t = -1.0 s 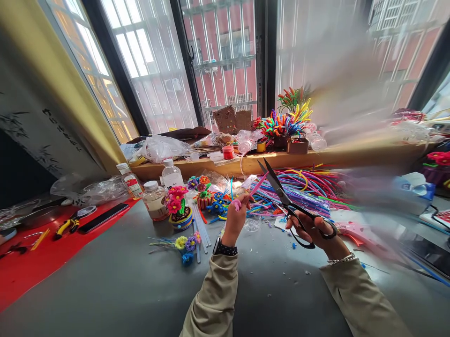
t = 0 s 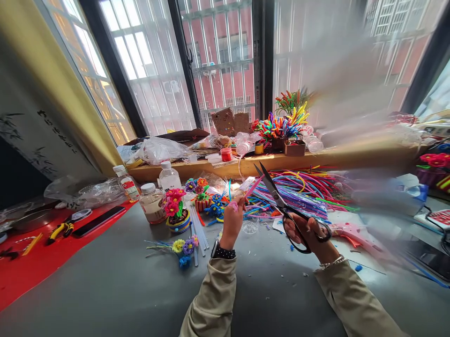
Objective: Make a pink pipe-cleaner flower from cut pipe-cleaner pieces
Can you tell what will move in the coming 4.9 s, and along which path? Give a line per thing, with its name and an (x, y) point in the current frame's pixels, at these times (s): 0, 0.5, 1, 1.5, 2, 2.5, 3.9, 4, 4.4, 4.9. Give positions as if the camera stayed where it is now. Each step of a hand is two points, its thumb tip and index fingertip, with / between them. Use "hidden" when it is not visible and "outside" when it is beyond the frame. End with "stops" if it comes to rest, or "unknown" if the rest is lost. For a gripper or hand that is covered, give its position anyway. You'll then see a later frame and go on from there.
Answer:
black-handled scissors: (280, 202) (283, 201) (277, 202) (281, 202) (279, 202) (277, 203) (282, 207) (287, 211) (296, 219) (296, 219)
bunch of pink pipe-cleaner pieces: (245, 197) (254, 201) (249, 199) (250, 199) (254, 203) (250, 199) (242, 196) (245, 197) (251, 205) (250, 203)
left hand: (245, 198)/(250, 205) (253, 203)/(260, 209) (249, 199)/(253, 207) (250, 200)/(254, 208) (254, 202)/(259, 210) (249, 199)/(254, 208) (244, 197)/(249, 203) (244, 199)/(251, 203) (249, 206)/(257, 211) (252, 203)/(257, 211)
right hand: (309, 221)/(290, 228) (312, 222)/(296, 229) (302, 227)/(290, 232) (302, 222)/(292, 230) (295, 226)/(289, 230) (294, 227)/(288, 233) (314, 237)/(285, 223) (324, 243)/(292, 233) (337, 249)/(306, 245) (333, 249)/(306, 246)

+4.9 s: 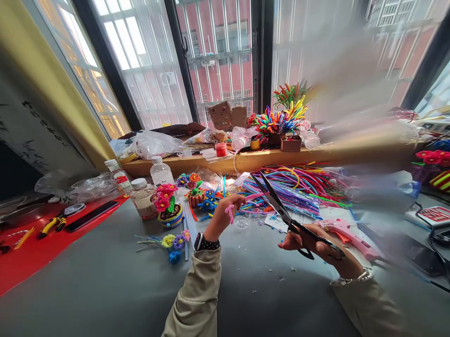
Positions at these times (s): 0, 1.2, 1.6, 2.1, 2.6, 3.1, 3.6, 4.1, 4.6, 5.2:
black-handled scissors: (285, 216) (276, 219) (275, 214) (278, 211) (274, 212) (285, 207) (278, 204) (264, 195) stops
bunch of pink pipe-cleaner pieces: (241, 199) (240, 200) (240, 199) (242, 201) (241, 201) (238, 200) (230, 191) (240, 202) (254, 210) (266, 221)
left hand: (243, 199)/(248, 207) (241, 201)/(245, 207) (239, 200)/(245, 206) (241, 201)/(247, 208) (241, 201)/(246, 206) (240, 199)/(245, 206) (232, 190)/(236, 196) (246, 199)/(249, 206) (255, 210)/(255, 219) (251, 213)/(248, 220)
right hand: (319, 246)/(294, 243) (300, 251)/(291, 245) (306, 246)/(285, 240) (307, 241)/(289, 239) (300, 242)/(286, 244) (290, 229)/(296, 242) (275, 215)/(279, 220) (264, 201)/(263, 198) (259, 203)/(258, 207) (259, 207)/(265, 219)

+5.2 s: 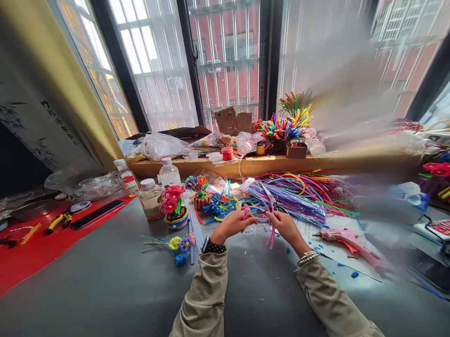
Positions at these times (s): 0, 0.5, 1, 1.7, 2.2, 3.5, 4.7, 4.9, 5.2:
single pink pipe-cleaner piece: (246, 213) (246, 215) (252, 213) (264, 212) (263, 212) (273, 209) (270, 210) (271, 212) (266, 209)
left hand: (257, 218)/(254, 225) (252, 216)/(249, 220) (264, 221)/(257, 230) (262, 214)/(260, 217) (258, 212)/(255, 216) (221, 233)/(232, 228) (267, 210)/(268, 215) (272, 216)/(273, 220) (265, 208)/(261, 212)
right hand: (265, 212)/(271, 225) (267, 212)/(272, 224) (257, 219)/(254, 216) (274, 206)/(270, 206) (277, 204)/(275, 206) (277, 205)/(274, 207) (276, 204)/(270, 205) (274, 206)/(268, 207) (273, 205)/(269, 209)

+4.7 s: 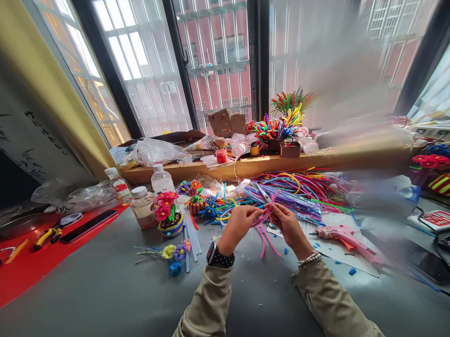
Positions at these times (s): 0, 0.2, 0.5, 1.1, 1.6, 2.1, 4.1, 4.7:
single pink pipe-cleaner piece: (266, 213) (267, 214) (262, 211) (261, 210) (257, 204) (256, 209) (252, 209) (252, 212)
left hand: (262, 213)/(264, 217) (268, 219)/(269, 223) (260, 211)/(257, 215) (252, 204)/(251, 208) (261, 212)/(258, 209) (262, 213)/(262, 208) (255, 207)/(256, 212) (255, 207)/(257, 217)
right hand: (271, 206)/(266, 207) (269, 208)/(263, 209) (269, 208)/(264, 212) (280, 202)/(276, 202) (276, 206)/(271, 206) (267, 211)/(266, 212) (260, 217)/(258, 218) (260, 218)/(257, 219)

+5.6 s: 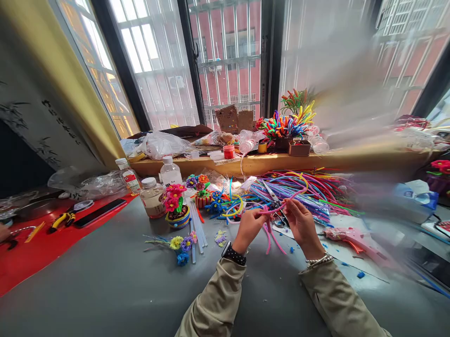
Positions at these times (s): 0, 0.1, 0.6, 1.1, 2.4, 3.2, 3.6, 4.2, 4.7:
single pink pipe-cleaner piece: (274, 210) (273, 208) (270, 208) (267, 208) (258, 206) (255, 207) (257, 206) stops
left hand: (271, 213)/(274, 219) (266, 206)/(269, 212) (257, 198)/(254, 208) (261, 202)/(263, 207) (263, 204)/(263, 203) (257, 202)/(256, 204) (256, 201)/(257, 205) (263, 204)/(260, 202) (257, 199)/(263, 204)
right hand: (287, 202)/(285, 201) (291, 201)/(290, 200) (289, 201)/(290, 201) (286, 202)/(285, 201) (269, 214)/(268, 215) (264, 219)/(264, 206) (267, 216)/(262, 212) (268, 213)/(263, 212) (270, 210)/(266, 214)

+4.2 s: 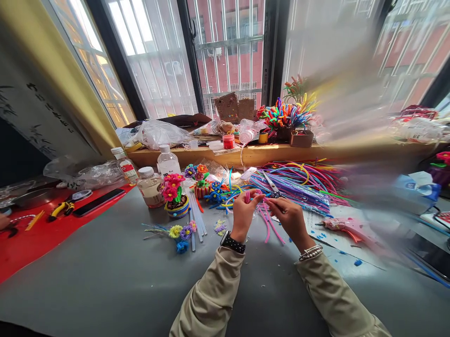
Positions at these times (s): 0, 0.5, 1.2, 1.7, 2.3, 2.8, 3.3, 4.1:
single pink pipe-cleaner piece: (257, 196) (259, 196) (260, 197) (263, 190) (260, 196) (263, 193) (263, 193) (267, 199)
left hand: (263, 194)/(260, 193) (257, 190)/(263, 194) (258, 191)/(256, 198) (256, 190)/(262, 193) (259, 192)/(258, 192) (266, 195)/(263, 194) (266, 197)/(263, 199) (270, 198)/(266, 201)
right hand: (268, 203)/(263, 202) (269, 200)/(265, 204) (272, 199)/(272, 206) (274, 198)/(272, 198) (265, 203)/(264, 198) (267, 202)/(263, 205) (267, 202)/(264, 207) (272, 201)/(268, 200)

